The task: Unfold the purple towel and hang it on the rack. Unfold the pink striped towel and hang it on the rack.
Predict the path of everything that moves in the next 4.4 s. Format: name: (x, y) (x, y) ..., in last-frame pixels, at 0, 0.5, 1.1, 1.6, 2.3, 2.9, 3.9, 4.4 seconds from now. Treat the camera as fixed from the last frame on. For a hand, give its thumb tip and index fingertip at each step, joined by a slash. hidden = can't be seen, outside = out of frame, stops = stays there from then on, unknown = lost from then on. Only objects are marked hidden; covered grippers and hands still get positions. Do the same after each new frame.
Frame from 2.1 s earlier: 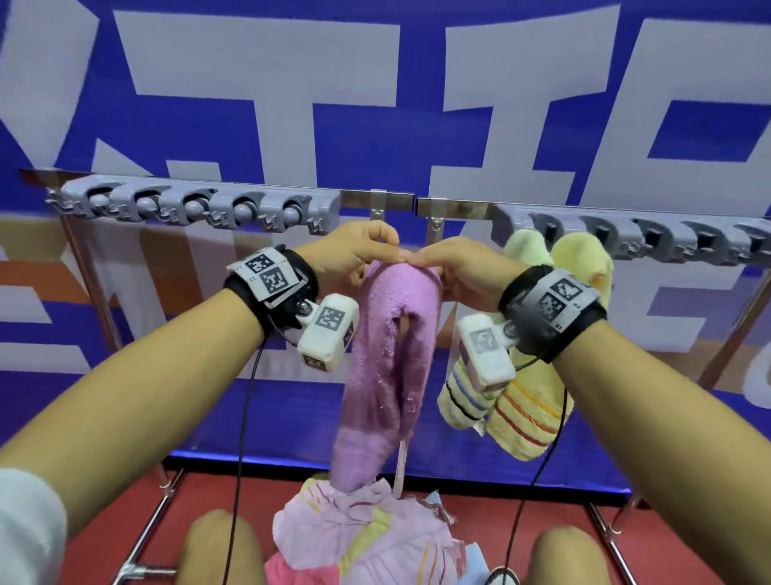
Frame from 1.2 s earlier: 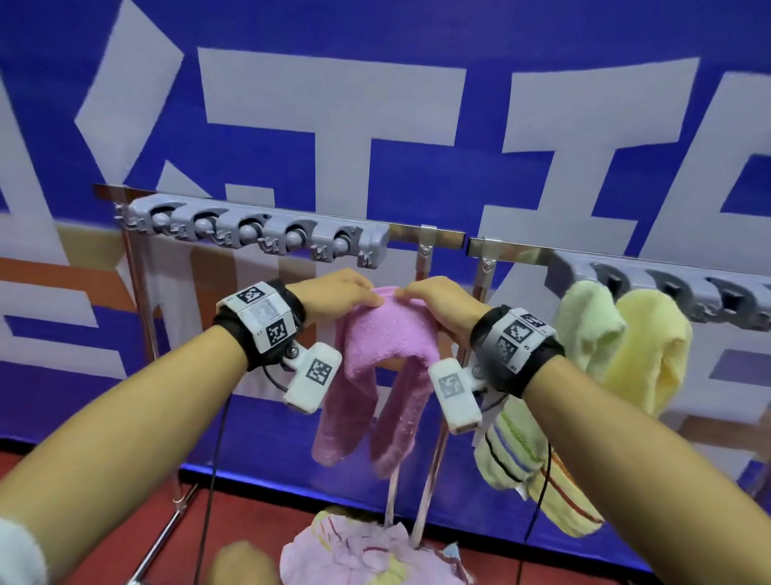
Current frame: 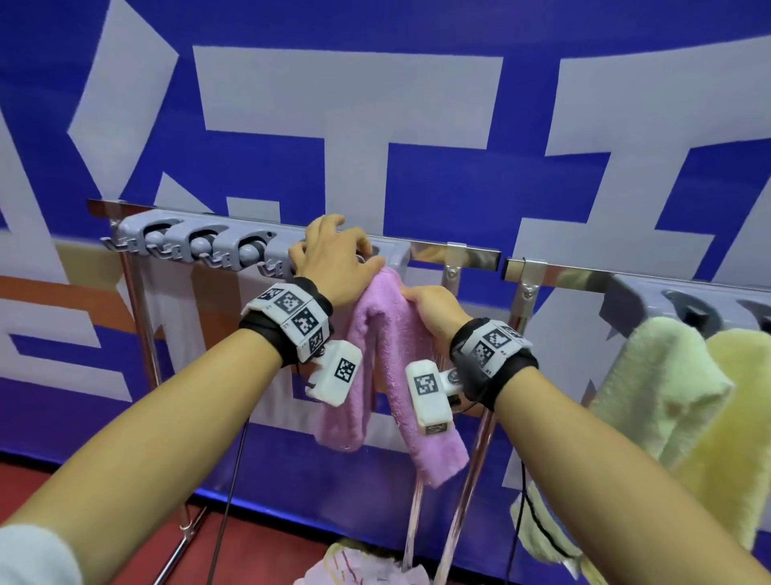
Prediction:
purple towel: (388, 344) (375, 373) (368, 356) (367, 373) (369, 383) (381, 353) (377, 366) (361, 369)
left hand: (378, 258)/(370, 260) (367, 352)/(361, 307) (335, 385)/(358, 333) (325, 412)/(340, 375) (361, 355)/(348, 284) (357, 296)/(384, 260) (351, 490)/(347, 444) outside
right hand: (389, 289)/(386, 308) (388, 311)/(394, 317) (364, 380)/(384, 328) (397, 378)/(381, 338) (375, 366)/(400, 308) (400, 304)/(382, 287) (386, 477)/(389, 454) outside/(430, 584)

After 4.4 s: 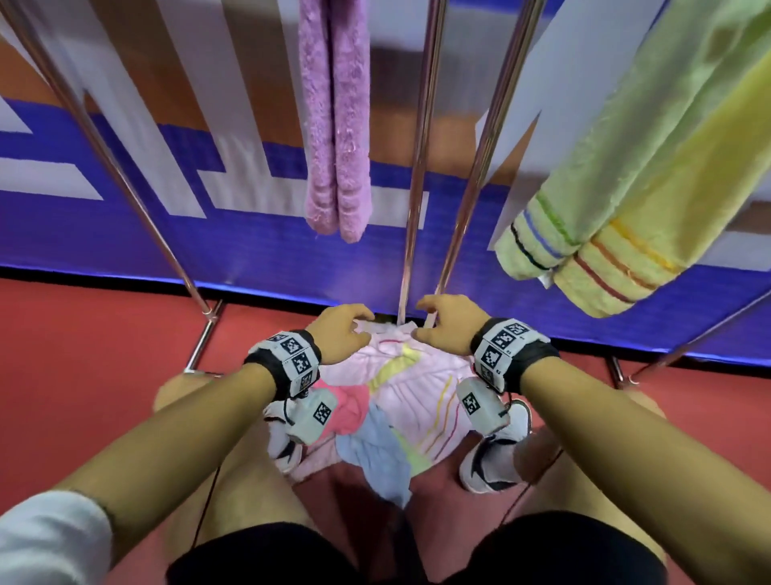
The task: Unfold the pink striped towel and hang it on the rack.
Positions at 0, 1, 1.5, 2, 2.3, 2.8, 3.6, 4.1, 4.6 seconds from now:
pink striped towel: (379, 350) (379, 350) (374, 325) (384, 312) (411, 328) (438, 390) (480, 474) (411, 416) (410, 403)
left hand: (366, 338)/(371, 322) (366, 344)/(365, 323) (362, 335)/(357, 323) (388, 347)/(384, 323) (414, 351)/(411, 346) (445, 311)/(415, 314) (515, 161)/(478, 164) (392, 329)/(379, 326) (376, 339)/(375, 355)
right hand: (414, 331)/(419, 309) (389, 369)/(388, 360) (389, 361)/(384, 348) (393, 348)/(388, 342) (426, 346)/(425, 338) (470, 290)/(481, 316) (516, 185)/(534, 100) (471, 289)/(474, 294) (465, 343)/(473, 341)

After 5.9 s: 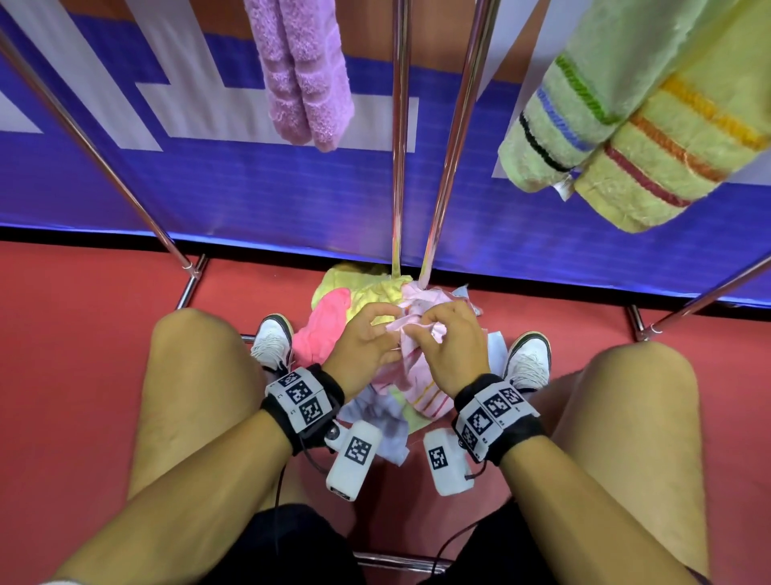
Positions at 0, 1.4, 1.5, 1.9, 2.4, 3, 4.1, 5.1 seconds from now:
pink striped towel: (410, 356) (401, 362) (401, 362) (400, 363) (402, 363) (395, 361) (384, 348) (393, 350)
left hand: (401, 336)/(404, 318) (403, 323)/(407, 318) (401, 325)/(406, 318) (401, 321)/(411, 319) (409, 330)/(410, 321) (398, 325)/(398, 322) (336, 285)/(343, 286) (368, 300)/(369, 304)
right hand: (410, 328)/(421, 332) (409, 330)/(404, 324) (406, 329)/(402, 326) (408, 323)/(407, 328) (410, 323)/(418, 327) (412, 337)/(415, 335) (439, 311)/(456, 302) (446, 314)/(459, 307)

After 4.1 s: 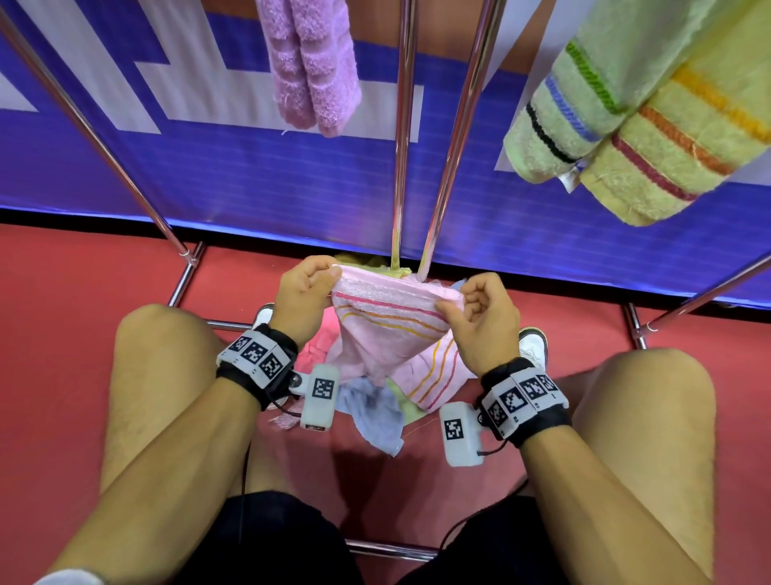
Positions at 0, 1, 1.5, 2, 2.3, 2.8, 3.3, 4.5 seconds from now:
pink striped towel: (383, 338) (392, 339) (396, 352) stops
left hand: (336, 273)/(343, 274) (368, 290)/(368, 294) (402, 309)/(403, 306) (396, 312)/(406, 308) (403, 312)/(412, 314) (408, 324)/(409, 314) (392, 321)/(402, 311) (398, 311)/(400, 307)
right hand: (439, 302)/(456, 293) (446, 305)/(459, 298) (429, 332)/(404, 314) (417, 319)/(415, 316) (416, 317)/(415, 319) (427, 319)/(420, 318) (436, 334)/(415, 315) (421, 328)/(437, 326)

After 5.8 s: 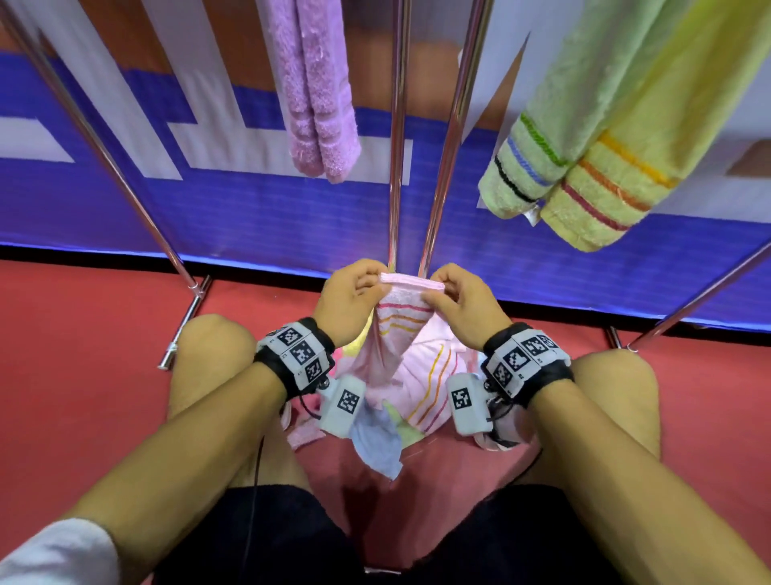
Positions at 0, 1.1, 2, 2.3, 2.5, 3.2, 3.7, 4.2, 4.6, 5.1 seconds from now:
pink striped towel: (392, 344) outside outside outside outside outside outside outside outside outside

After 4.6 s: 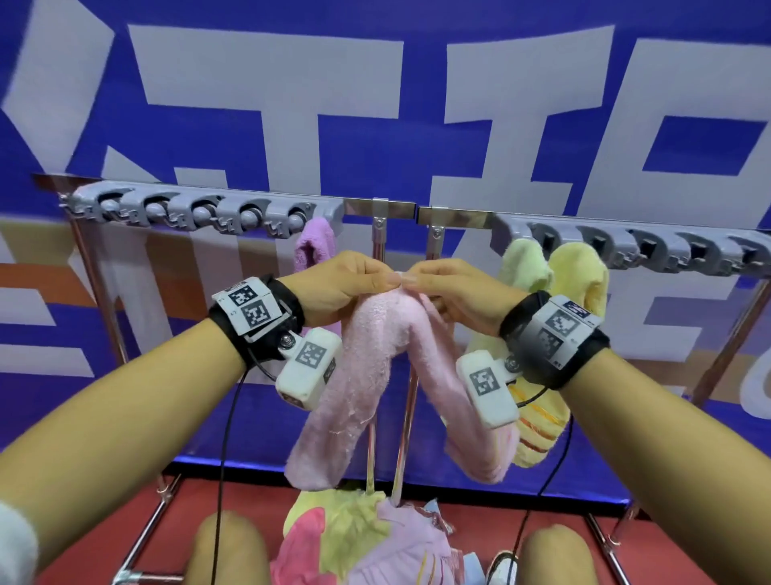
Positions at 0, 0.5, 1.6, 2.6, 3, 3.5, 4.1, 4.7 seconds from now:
pink striped towel: (392, 323) (315, 309) (264, 273) (271, 297) (273, 302) (277, 300) (272, 321) (272, 321)
left hand: (403, 282)/(404, 301) (302, 249)/(318, 264) (230, 241)/(237, 187) (258, 239)/(273, 219) (277, 242)/(266, 211) (269, 236)/(270, 212) (308, 239)/(301, 204) (387, 391)/(387, 336)
right hand: (396, 282)/(403, 297) (313, 253)/(307, 264) (258, 194)/(261, 175) (277, 237)/(275, 230) (290, 232)/(281, 227) (297, 234)/(279, 221) (323, 245)/(326, 212) (396, 389)/(402, 330)

